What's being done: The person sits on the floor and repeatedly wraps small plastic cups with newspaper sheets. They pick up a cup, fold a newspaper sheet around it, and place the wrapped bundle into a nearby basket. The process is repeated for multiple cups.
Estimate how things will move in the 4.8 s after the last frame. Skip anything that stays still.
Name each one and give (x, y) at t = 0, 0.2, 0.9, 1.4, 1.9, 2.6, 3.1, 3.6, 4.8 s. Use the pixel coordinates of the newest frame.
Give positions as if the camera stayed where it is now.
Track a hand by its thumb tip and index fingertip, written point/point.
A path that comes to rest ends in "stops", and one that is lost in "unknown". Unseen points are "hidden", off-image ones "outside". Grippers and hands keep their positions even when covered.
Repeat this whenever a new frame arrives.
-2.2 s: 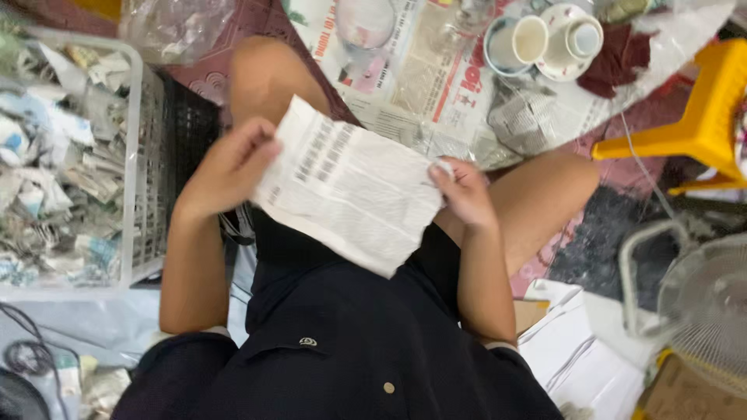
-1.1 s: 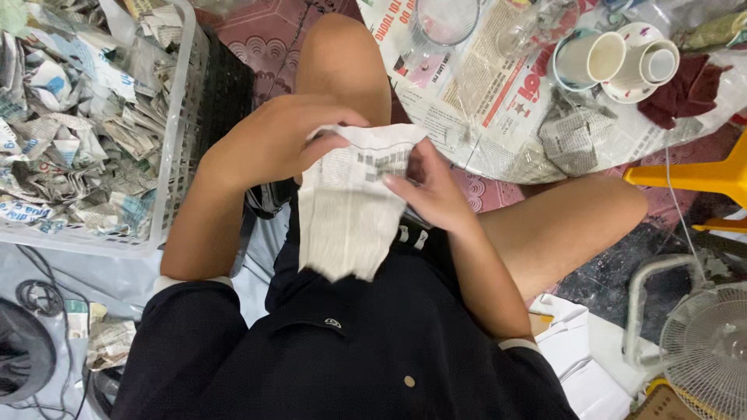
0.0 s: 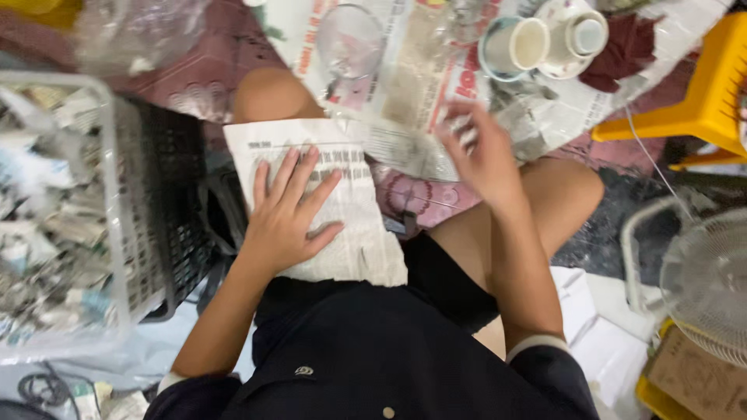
small torn newspaper sheet: (327, 201) (322, 199) (324, 193) (299, 190) (279, 207) (281, 195) (268, 208) (247, 220) (234, 220)
clear slim glass: (458, 26) (458, 26) (432, 51) (351, 131) (257, 126) (262, 132) (263, 147) (257, 168) hidden
left hand: (341, 227)/(337, 174) (341, 219)/(340, 168) (336, 208)/(338, 158) (316, 222)/(298, 176) (262, 221)/(226, 169) (253, 176)/(206, 102) (240, 187)/(218, 131) (222, 187)/(202, 159) (226, 232)/(206, 175)
right hand: (436, 135)/(446, 107) (463, 59)/(497, 16) (418, 65)/(433, 15) (360, 164)/(377, 97) (270, 150)/(266, 92) (280, 155)/(276, 103) (276, 185)/(249, 119) (261, 197)/(246, 150) (257, 228)/(228, 176)

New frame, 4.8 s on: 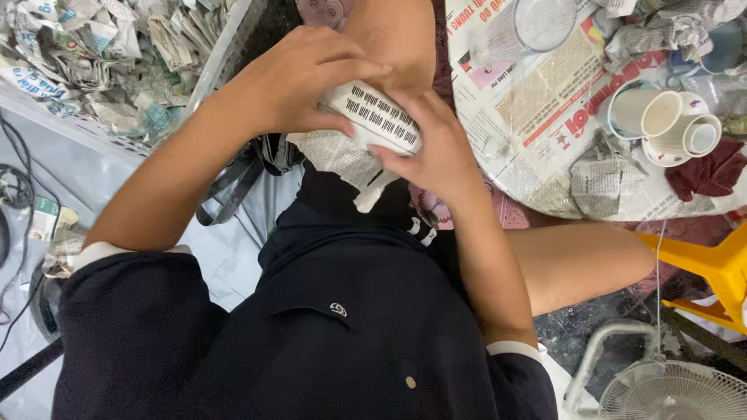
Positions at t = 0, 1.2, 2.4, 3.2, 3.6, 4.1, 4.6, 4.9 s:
small torn newspaper sheet: (362, 131) (368, 156) (366, 171) (708, 66) (635, 67) (635, 55) (629, 7) (629, 7)
left hand: (341, 137)/(377, 72) (356, 180)/(376, 135) (369, 202)/(351, 158) (706, 64)/(746, 18) (596, 71)/(640, 53) (604, 65)/(650, 57) (586, 130)/(617, 116) (379, 142)/(396, 119)
right hand: (373, 151)/(386, 87) (386, 189)/(373, 166) (403, 190)/(398, 185) (642, 174)/(661, 159) (597, 148)/(599, 141) (584, 143)/(589, 138) (567, 165)/(567, 146) (468, 133)/(471, 112)

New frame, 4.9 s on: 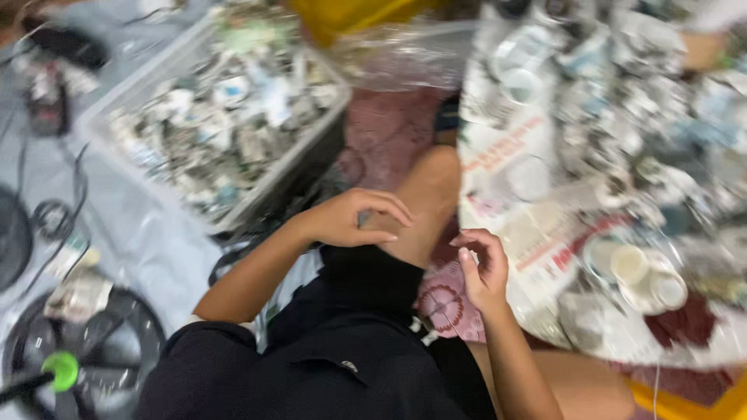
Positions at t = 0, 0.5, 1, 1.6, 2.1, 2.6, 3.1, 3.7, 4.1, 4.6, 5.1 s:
large Saigon newspaper sheet: hidden hidden (254, 126) (198, 109) (304, 134) (452, 247) (451, 246) (437, 234) (437, 209) (408, 210) (427, 241)
left hand: (392, 240)/(407, 226) (294, 157)/(298, 146) (266, 121)/(259, 120) (193, 92)/(186, 92) (286, 157)/(278, 161) (425, 255)/(431, 249) (442, 244)/(448, 239) (418, 206)/(419, 203) (401, 173)/(405, 172) (396, 153)/(401, 136) (438, 270)/(455, 223)
right hand: (462, 247)/(466, 231) (306, 214)/(306, 194) (312, 206)/(311, 191) (328, 198)/(319, 194) (341, 206)/(339, 186) (472, 259)/(467, 232) (466, 264)/(455, 238) (452, 256)/(451, 245) (486, 260)/(488, 256) (438, 268)/(443, 267) (424, 272)/(435, 280)

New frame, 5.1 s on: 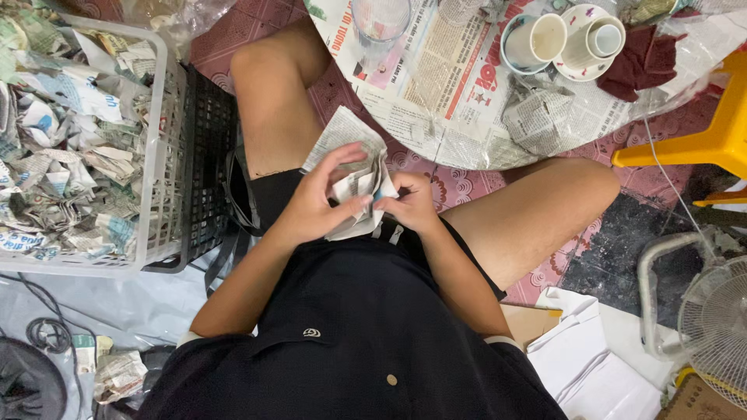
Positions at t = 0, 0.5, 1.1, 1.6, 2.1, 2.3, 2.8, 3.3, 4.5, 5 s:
large Saigon newspaper sheet: (353, 175) (352, 116) (343, 164) (301, 129) (287, 143) (307, 145) (306, 162) (336, 183) (320, 190) (325, 175)
clear tall wide-rimmed glass: (381, 21) (381, 21) (381, 21) (381, 21) (381, 21) (381, 21) (381, 21) (431, 10) (302, 95) (305, 102)
left hand: (369, 201)/(359, 144) (280, 153)/(282, 148) (332, 209)/(324, 164) (169, 65)/(167, 54) (225, 24)/(201, 4) (275, 35)/outside (347, 156)/(347, 105) (341, 141)/(353, 127) (285, 118)/(272, 62) (288, 138)/(276, 82)
right hand: (375, 201)/(391, 201) (441, 156)/(433, 152) (382, 184)/(375, 172) (414, 172)/(405, 154) (389, 201)/(388, 195) (398, 214)/(408, 211) (374, 80)/outside (416, 35)/outside (327, 120)/(337, 55) (329, 149)/(314, 46)

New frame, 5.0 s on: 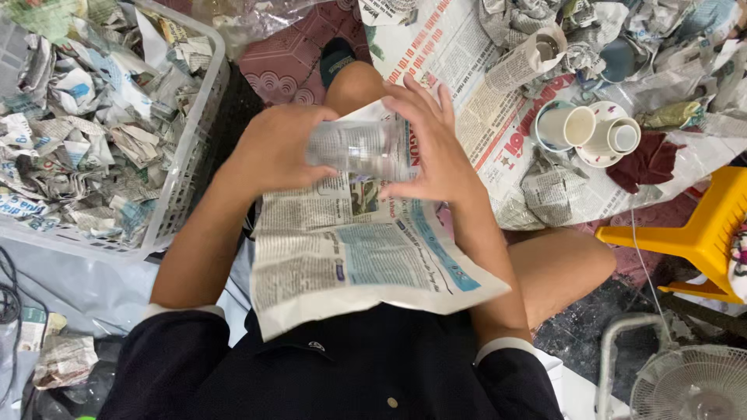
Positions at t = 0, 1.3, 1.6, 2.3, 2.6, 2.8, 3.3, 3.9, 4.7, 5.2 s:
large Saigon newspaper sheet: (364, 222) (359, 205) (359, 192) (354, 197) (347, 197) (347, 205) (348, 203) (346, 198) (338, 189) (334, 191)
clear tall wide-rimmed glass: (360, 148) (356, 131) (362, 136) (368, 140) (359, 156) (355, 178) hidden hidden hidden hidden
left hand: (333, 177)/(335, 123) (335, 158)/(333, 100) (337, 166)/(334, 107) (331, 158)/(339, 112) (332, 150)/(345, 129) (321, 175)/(336, 156) (327, 198)/(344, 177) (323, 179)/(323, 128) (325, 188)/(324, 137) (312, 190)/(311, 149)
right hand: (376, 200)/(388, 106) (400, 153)/(416, 113) (381, 175)/(395, 150) (387, 175)/(408, 136) (378, 167)/(374, 127) (375, 187)/(368, 152) (373, 202)/(366, 181) (369, 188)/(360, 133) (356, 194)/(351, 140) (343, 205)/(345, 146)

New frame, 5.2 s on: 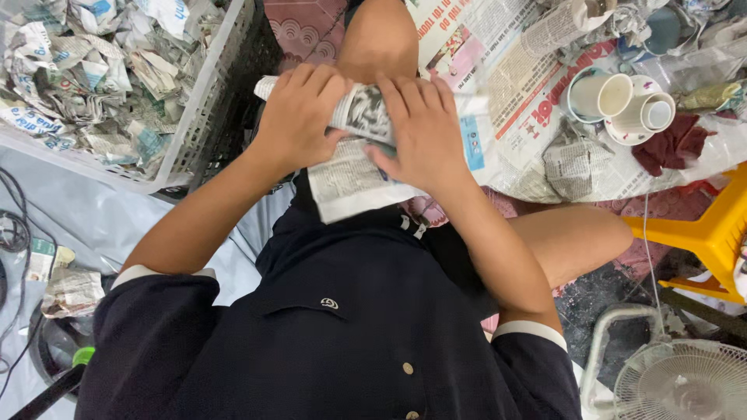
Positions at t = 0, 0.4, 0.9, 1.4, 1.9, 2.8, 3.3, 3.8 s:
large Saigon newspaper sheet: (364, 131) (369, 145) (362, 166) (358, 192) (375, 203) (356, 219) (355, 219) (354, 211)
left hand: (340, 130)/(346, 82) (348, 148)/(343, 121) (341, 173)/(357, 140) (345, 206)/(337, 158) (352, 232)/(351, 187) (346, 234)/(348, 190) stops
right hand: (372, 148)/(384, 79) (388, 169)/(392, 105) (378, 197)/(388, 137) (377, 220)/(380, 163) (427, 215)/(438, 178) (391, 234)/(376, 217) (388, 224)/(386, 197) (372, 255)/(373, 214)

